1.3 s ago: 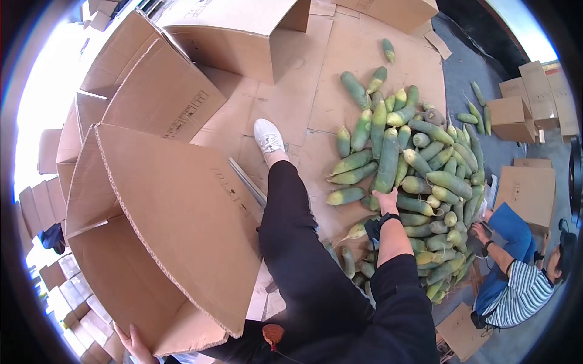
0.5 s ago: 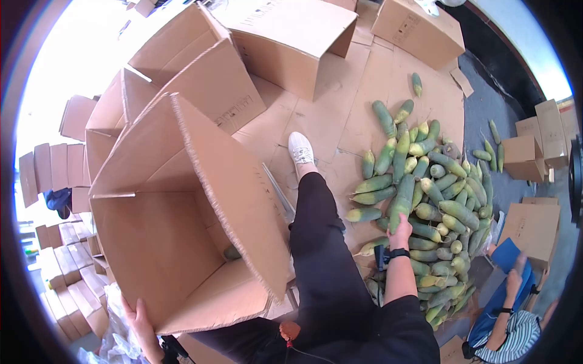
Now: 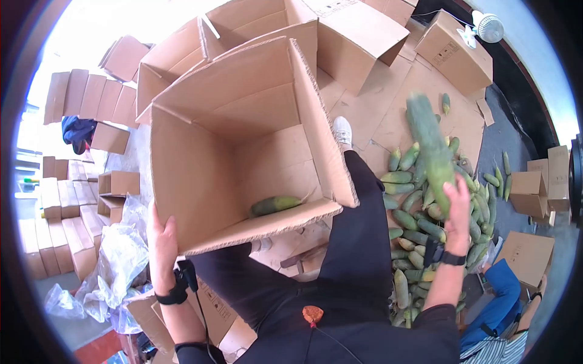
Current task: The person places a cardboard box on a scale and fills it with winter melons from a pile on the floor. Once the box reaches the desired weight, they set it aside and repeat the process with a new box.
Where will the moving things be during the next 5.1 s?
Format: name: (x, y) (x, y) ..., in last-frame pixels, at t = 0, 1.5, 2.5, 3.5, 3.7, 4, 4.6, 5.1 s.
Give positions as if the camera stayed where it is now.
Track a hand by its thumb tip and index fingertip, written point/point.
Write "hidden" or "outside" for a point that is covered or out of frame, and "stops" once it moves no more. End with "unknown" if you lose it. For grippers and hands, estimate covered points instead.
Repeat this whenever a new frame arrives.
open cardboard box: (246, 155) (248, 156) (243, 166) (246, 162) (243, 157) (245, 134) (248, 157) (246, 156)
long green melon: (433, 150) (280, 173) stops
green melon with yellow end: hidden hidden hidden (417, 118) (311, 139) hidden hidden hidden
right hand: (447, 184)/(448, 172) (321, 55)/(311, 41) (348, 166)/(346, 160) (450, 140)/(455, 113) (363, 162)/(362, 130) (310, 202)/(302, 191) (438, 222)/(440, 218) (439, 265)/(437, 263)

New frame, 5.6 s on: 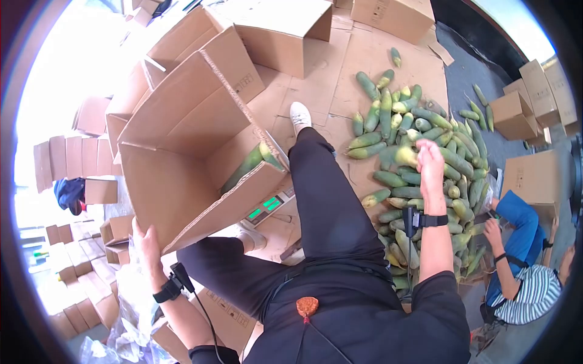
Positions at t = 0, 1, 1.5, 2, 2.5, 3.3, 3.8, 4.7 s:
thick green melon: hidden hidden hidden hidden (423, 225) (325, 113) hidden hidden
right hand: (423, 147)/(417, 145) (203, 195)/(199, 190) (255, 173)/(245, 169) (424, 209)/(425, 203) (434, 244)/(443, 232) (356, 155)/(362, 113) (235, 186)/(232, 177) (409, 195)/(410, 192)

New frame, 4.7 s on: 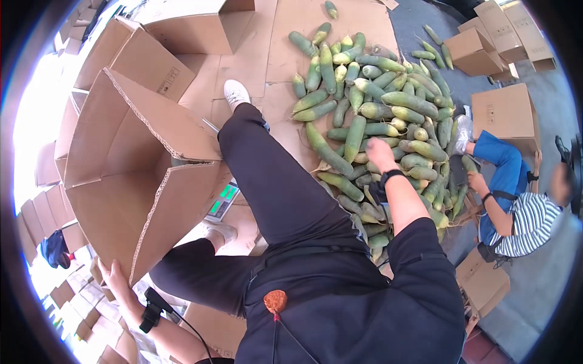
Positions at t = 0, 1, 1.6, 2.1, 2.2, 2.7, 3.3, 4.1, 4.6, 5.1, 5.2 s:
open cardboard box: (137, 173) (131, 180) (129, 177) (127, 177) (132, 180) (133, 177) (140, 182) (133, 180) (125, 184) (123, 194) (126, 192)
long green melon with root: hidden (375, 159) (103, 50) (155, 172) (173, 173) (178, 183) (183, 192) stops
long curved green melon: (328, 151) (328, 151) (328, 151) (328, 151) (328, 151) (328, 151) (323, 146) (327, 113) (180, 31) (180, 128) (185, 131)
right hand: (368, 150)/(370, 146) (372, 176)/(375, 155) unknown

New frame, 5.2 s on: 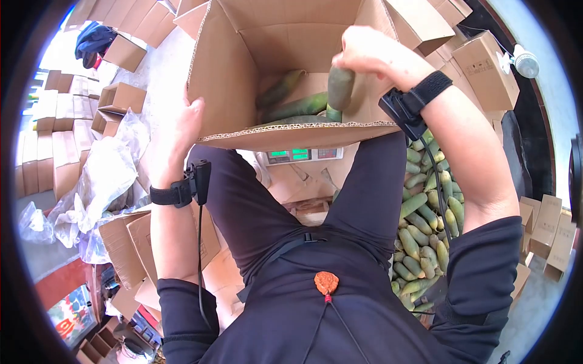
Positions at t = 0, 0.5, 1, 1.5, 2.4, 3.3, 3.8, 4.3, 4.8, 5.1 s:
open cardboard box: (291, 73) (299, 77) (304, 79) (297, 76) (294, 77) (295, 68) (296, 73) (294, 78) (299, 76) (300, 77)
long curved green melon: (341, 86) (279, 96) stops
light green tapered melon: (413, 204) (413, 204) (413, 204) (413, 204) (408, 207) (368, 69) (305, 96) stops
left hand: (198, 99)/(186, 76) (203, 85)/(185, 77) (206, 87)/(191, 75) (204, 89)/(181, 77) (199, 95)/(185, 84) (208, 90)/(192, 77) (200, 93)/(186, 79) (200, 89)/(180, 78) (201, 88)/(181, 76) (207, 86)/(188, 73)
right hand: (331, 56)/(350, 54) (455, 78)/(445, 73) (448, 169)/(445, 165) (414, 210)/(413, 208) (398, 203)/(404, 199) (415, 63)/(393, 52) (455, 103)/(443, 94) (402, 225)/(402, 227) (380, 254)/(393, 244) (380, 257)/(393, 248)

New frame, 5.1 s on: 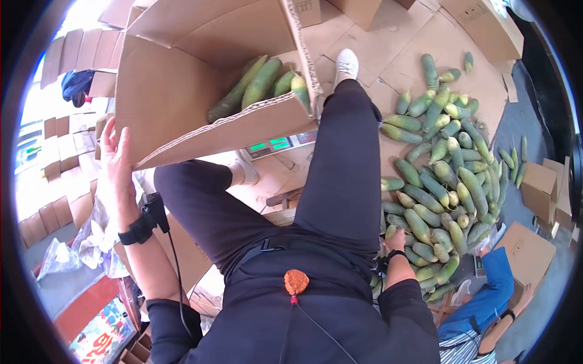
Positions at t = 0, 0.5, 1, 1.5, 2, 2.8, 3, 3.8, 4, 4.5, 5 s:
open cardboard box: (214, 77) (212, 72) (212, 66) (203, 73) (215, 76) (210, 77) (200, 79) (188, 73) (187, 73) (186, 63) (185, 62)
open cardboard box: (178, 259) (178, 259) (178, 259) (178, 259) (178, 259) (178, 259) (178, 259) (158, 250) (145, 244) (127, 184) (105, 100)
pale green melon: (392, 234) (393, 229) (469, 96) (280, 50) (282, 82) stops
left hand: (124, 128)/(115, 118) (125, 128)/(114, 117) (126, 132)/(112, 119) (126, 132)/(113, 119) (126, 130)/(114, 116) (120, 150)/(111, 133) (129, 195)/(113, 181) (169, 285)/(166, 284) (149, 270)/(148, 269) (103, 209)/(105, 213) (86, 113)/(87, 117)
right hand: (383, 244)/(398, 232) (385, 236)/(400, 225) (481, 122)/(517, 95) (221, 30)/outside (416, 116)/(417, 109) (396, 174)/(395, 171) (410, 127)/(408, 119) (274, 54)/(291, 15) (273, 57)/(288, 19) (285, 57)/(295, 23) (280, 57)/(293, 25)

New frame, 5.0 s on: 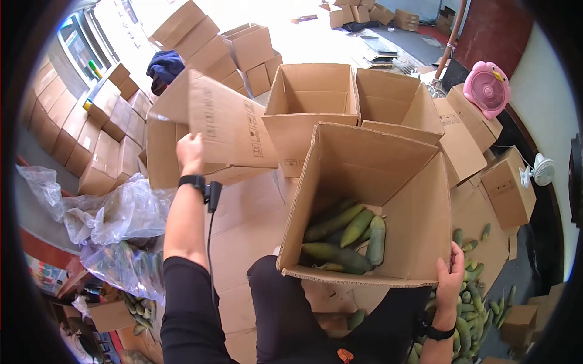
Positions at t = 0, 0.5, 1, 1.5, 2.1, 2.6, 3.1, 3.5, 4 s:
open cardboard box: (364, 209) (367, 209) (359, 210) (287, 189) (172, 298) outside outside stops
open cardboard box: (208, 132) (232, 129) stops
left hand: (200, 135)/(196, 139) (262, 136)/(255, 126) (294, 209)/(280, 203) (204, 202)/(198, 202) (133, 310)/(132, 307) outside unknown
right hand: (441, 259)/(448, 242) (440, 256)/(446, 239) (436, 223)/(440, 228) (377, 189)/(386, 194) (221, 286)/(230, 285) outside unknown

